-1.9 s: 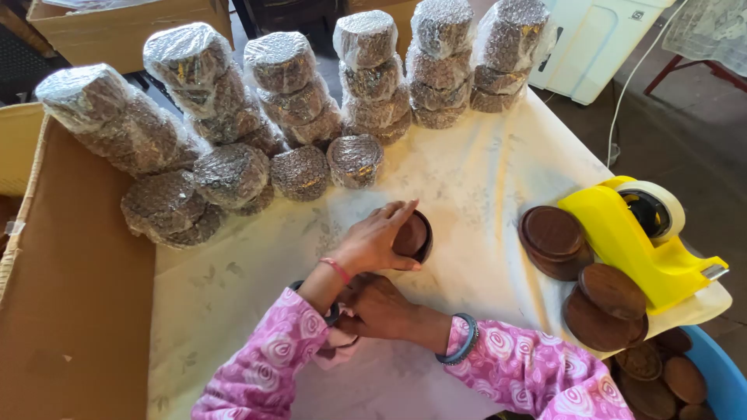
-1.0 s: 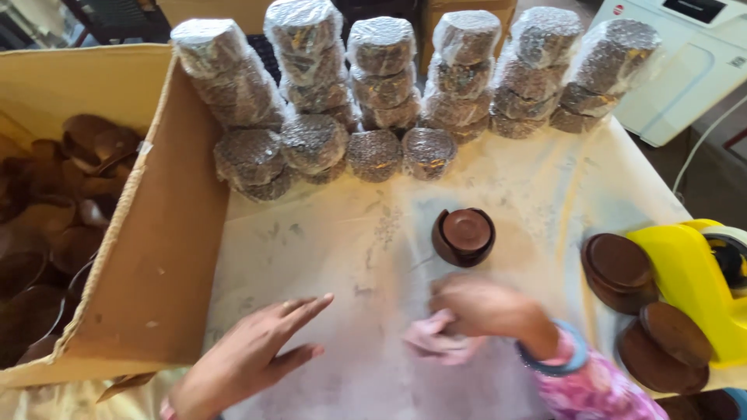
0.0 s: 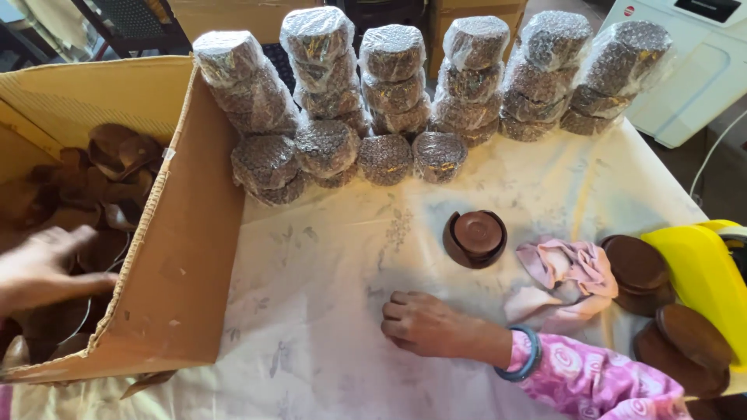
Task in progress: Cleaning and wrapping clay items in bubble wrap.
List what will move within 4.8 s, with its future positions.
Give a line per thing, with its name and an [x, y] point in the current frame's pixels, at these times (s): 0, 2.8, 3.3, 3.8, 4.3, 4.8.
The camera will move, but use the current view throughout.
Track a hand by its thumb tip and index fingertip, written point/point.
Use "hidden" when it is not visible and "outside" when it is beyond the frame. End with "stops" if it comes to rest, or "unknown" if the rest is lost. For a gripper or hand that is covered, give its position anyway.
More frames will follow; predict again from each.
bubble wrap sheet: hidden hidden hidden hidden [380, 258] [399, 247]
right hand: [395, 344]/[399, 336] [388, 331]/[388, 324] [388, 330]/[390, 324] [389, 328]/[389, 322] [408, 277]/[414, 237] [433, 250]/[429, 238]

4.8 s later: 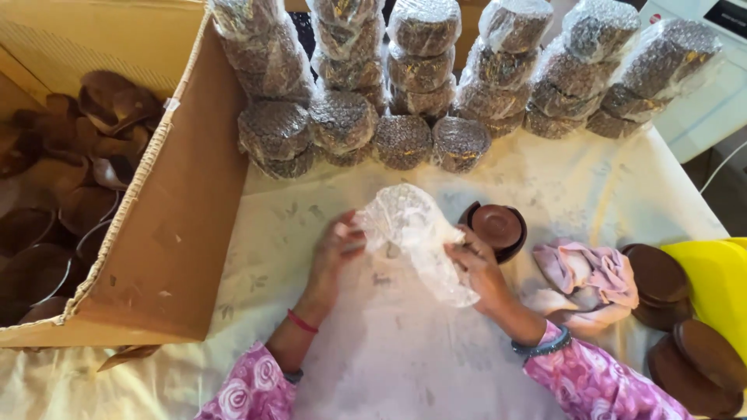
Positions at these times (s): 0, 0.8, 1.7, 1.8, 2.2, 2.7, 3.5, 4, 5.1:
bubble wrap sheet: [414, 239] [410, 265] [382, 256] [383, 258] [391, 265] [386, 251] [392, 269] [397, 267] hidden
left hand: [352, 236]/[361, 228] [366, 236]/[376, 249] [317, 214]/[311, 193] [339, 228]/[340, 207] [384, 280]/[386, 243] [327, 236]/[327, 204] [407, 307]/[402, 273] [411, 313]/[411, 265] [416, 317]/[414, 259]
right hand: [449, 246]/[445, 233] [444, 246]/[446, 237] [441, 255]/[445, 225] [436, 259]/[440, 226] [412, 300]/[401, 254] [449, 302]/[434, 290] [419, 256]/[414, 240] [381, 202]/[381, 194] [290, 321]/[251, 300]

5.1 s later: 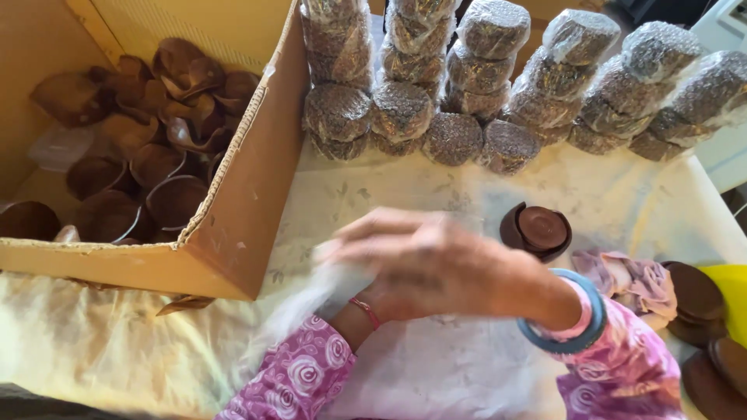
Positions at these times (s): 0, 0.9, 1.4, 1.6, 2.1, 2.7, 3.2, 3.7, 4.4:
bubble wrap sheet: hidden [441, 245] [434, 238] [428, 237] [435, 245] [452, 258] [451, 252] [441, 232] [427, 237]
left hand: [456, 310]/[457, 254] [431, 257]/[430, 236] [396, 245]/[420, 221] [405, 261]/[424, 247] [395, 257]/[417, 244] [407, 229]/[411, 233] [402, 213]/[409, 212] [388, 208]/[397, 215] [436, 264]/[451, 263]
right hand: [379, 283]/[348, 258] [478, 273]/[475, 253] [481, 275]/[465, 243] [474, 283]/[452, 244] [465, 297]/[464, 288] [492, 254]/[492, 255] [509, 247]/[500, 245] [504, 272]/[487, 223] [495, 268]/[487, 222]

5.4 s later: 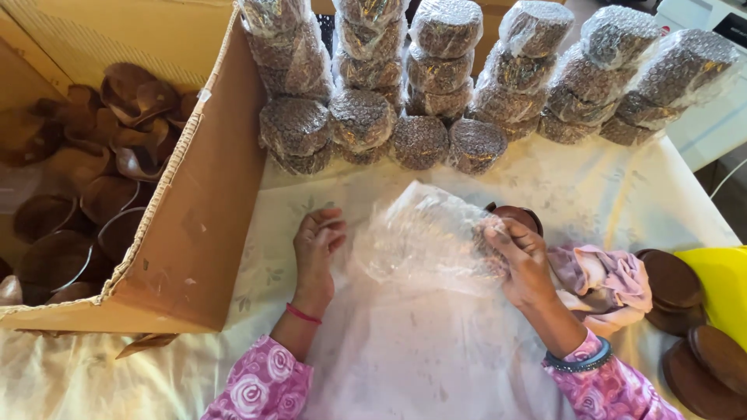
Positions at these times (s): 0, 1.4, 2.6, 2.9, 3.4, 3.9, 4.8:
bubble wrap sheet: [426, 239] [425, 255] [443, 262] [453, 251] [471, 233] [501, 223] [497, 231]
left hand: [334, 228]/[336, 214] [358, 226]/[364, 217] [457, 372]/[452, 357] [418, 287]/[405, 294] [401, 211]/[419, 217] [461, 213]/[435, 174] [452, 229]/[429, 186]
right hand: [491, 234]/[488, 226] [490, 226]/[483, 229] [493, 253]/[493, 223] [497, 252]/[499, 218] [530, 232]/[529, 202] [565, 231]/[544, 199] [544, 211]/[551, 189]

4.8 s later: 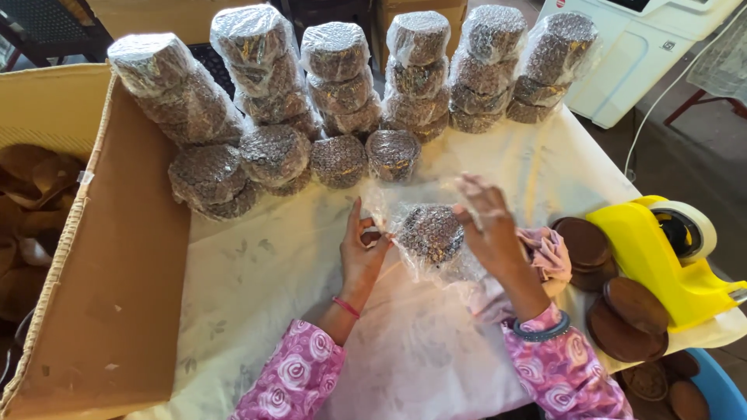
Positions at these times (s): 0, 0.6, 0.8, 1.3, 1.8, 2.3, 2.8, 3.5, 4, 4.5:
round brown coaster set in holder: [431, 233] [431, 233] [439, 232] [437, 230] [400, 247] [361, 279] [360, 261] stops
bubble wrap sheet: [426, 230] [428, 229] [416, 224] [437, 232] [401, 247] [373, 266] [376, 273] [367, 270] [363, 263] [371, 264]
left hand: [388, 235]/[357, 199] [378, 216]/[373, 180] [447, 233]/[448, 193] [433, 268]/[412, 187] [398, 292]/[367, 206] [326, 256]/[335, 255] [324, 252]/[319, 248] [348, 235]/[332, 217] [365, 266]/[362, 221] [363, 273]/[367, 248]
right hand: [458, 204]/[463, 180] [436, 220]/[441, 193] [440, 222]/[444, 195] [455, 264]/[450, 197] [417, 283]/[414, 228] [397, 263]/[384, 266] [414, 243]/[414, 251] [379, 219]/[378, 208] [386, 262]/[371, 255] [418, 239]/[410, 230]

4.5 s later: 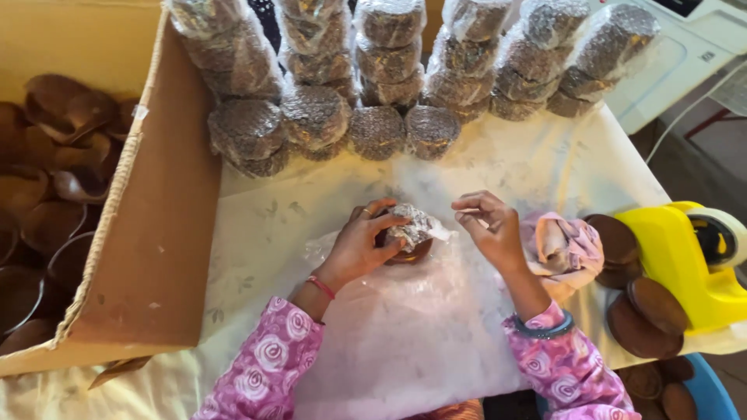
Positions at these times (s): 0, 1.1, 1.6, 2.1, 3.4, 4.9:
left hand: [402, 247]/[409, 223] [403, 244]/[418, 220] [400, 249]/[421, 236] [403, 249]/[418, 237] [409, 239]/[412, 231] [382, 212]/[377, 199]
right hand: [459, 221]/[453, 211] [427, 256]/[420, 242] [469, 303]/[458, 260] [429, 251]/[423, 243] [413, 248]/[419, 203] [407, 240]/[400, 221]

